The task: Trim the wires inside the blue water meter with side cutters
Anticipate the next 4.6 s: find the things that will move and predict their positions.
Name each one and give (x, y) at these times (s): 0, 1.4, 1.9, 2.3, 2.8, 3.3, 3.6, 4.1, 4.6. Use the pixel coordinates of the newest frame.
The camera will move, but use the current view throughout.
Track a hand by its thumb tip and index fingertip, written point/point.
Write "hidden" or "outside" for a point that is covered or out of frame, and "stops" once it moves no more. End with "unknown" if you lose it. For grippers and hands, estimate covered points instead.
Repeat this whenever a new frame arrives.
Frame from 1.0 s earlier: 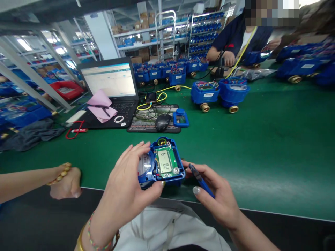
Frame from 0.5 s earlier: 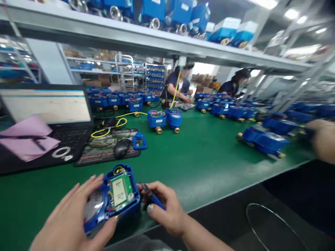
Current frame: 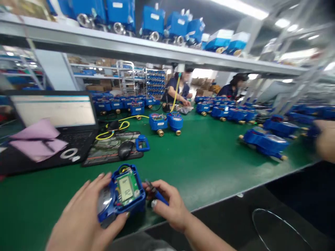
open blue water meter with LCD: (119, 195) (125, 191) (126, 189) (126, 188) (127, 186) (126, 184) stops
blue-handled side cutters: (158, 195) (162, 192) (165, 184) (166, 187) (169, 189) stops
left hand: (117, 207)/(111, 179) (131, 202)/(120, 181) unknown
right hand: (150, 207)/(147, 193) (157, 200)/(153, 191) (155, 194)/(156, 179) (159, 196)/(157, 184) (164, 196)/(159, 186) stops

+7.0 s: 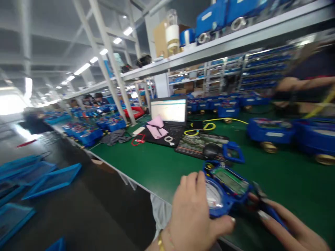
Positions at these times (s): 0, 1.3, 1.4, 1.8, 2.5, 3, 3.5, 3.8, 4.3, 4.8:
open blue water meter with LCD: (222, 190) (224, 200) (223, 200) (223, 203) (226, 207) stops
blue-handled side cutters: (269, 208) (226, 168) (226, 166) (265, 204) (254, 216) (252, 217) (252, 217) (251, 219) (254, 220) (256, 217)
left hand: (230, 223)/(206, 175) (207, 213)/(201, 162) (211, 216)/(199, 165) (241, 238)/(194, 180) (247, 238)/(196, 186) (246, 238)/(196, 186) (248, 239)/(196, 186) (245, 238)/(196, 187) (243, 236)/(197, 186) (245, 241)/(197, 187)
right hand: (251, 200)/(242, 193) (226, 181)/(218, 175) (225, 179)/(220, 172) (267, 213)/(257, 196) (263, 231)/(256, 213) (257, 228)/(254, 216) (259, 234)/(257, 223) (260, 238)/(257, 232) (261, 238)/(257, 229) (256, 232)/(257, 242)

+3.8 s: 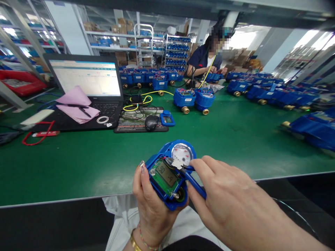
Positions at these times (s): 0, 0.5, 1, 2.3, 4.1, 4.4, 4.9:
open blue water meter with LCD: (170, 173) (170, 173) (171, 174) (170, 174) (169, 163) stops
blue-handled side cutters: (189, 174) (190, 172) (192, 169) (189, 175) (233, 159) (209, 144) (210, 137)
left hand: (185, 187)/(142, 170) (183, 187)/(142, 170) (184, 188)/(143, 171) (183, 188)/(144, 169) (156, 190)/(155, 144) (156, 190)/(160, 144) (156, 187)/(161, 145)
right hand: (194, 182)/(192, 179) (193, 180)/(190, 175) (191, 180)/(192, 186) (191, 182)/(188, 179) (225, 161)/(221, 158) (204, 149)/(201, 140) (177, 145)/(166, 144)

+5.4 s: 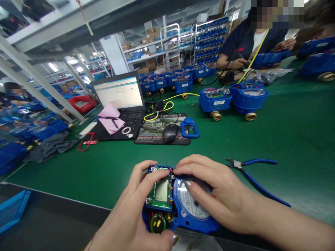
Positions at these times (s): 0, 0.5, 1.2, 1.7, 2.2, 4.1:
left hand: (160, 227)/(169, 174) (162, 225)/(168, 173) (157, 229)/(168, 173) (163, 226)/(168, 174) (166, 224)/(167, 173) outside/(160, 165)
right hand: (191, 181)/(173, 177) (191, 182)/(172, 177) (192, 183)/(174, 177) (191, 183)/(173, 176) (192, 183)/(174, 177) (161, 176)/(165, 178)

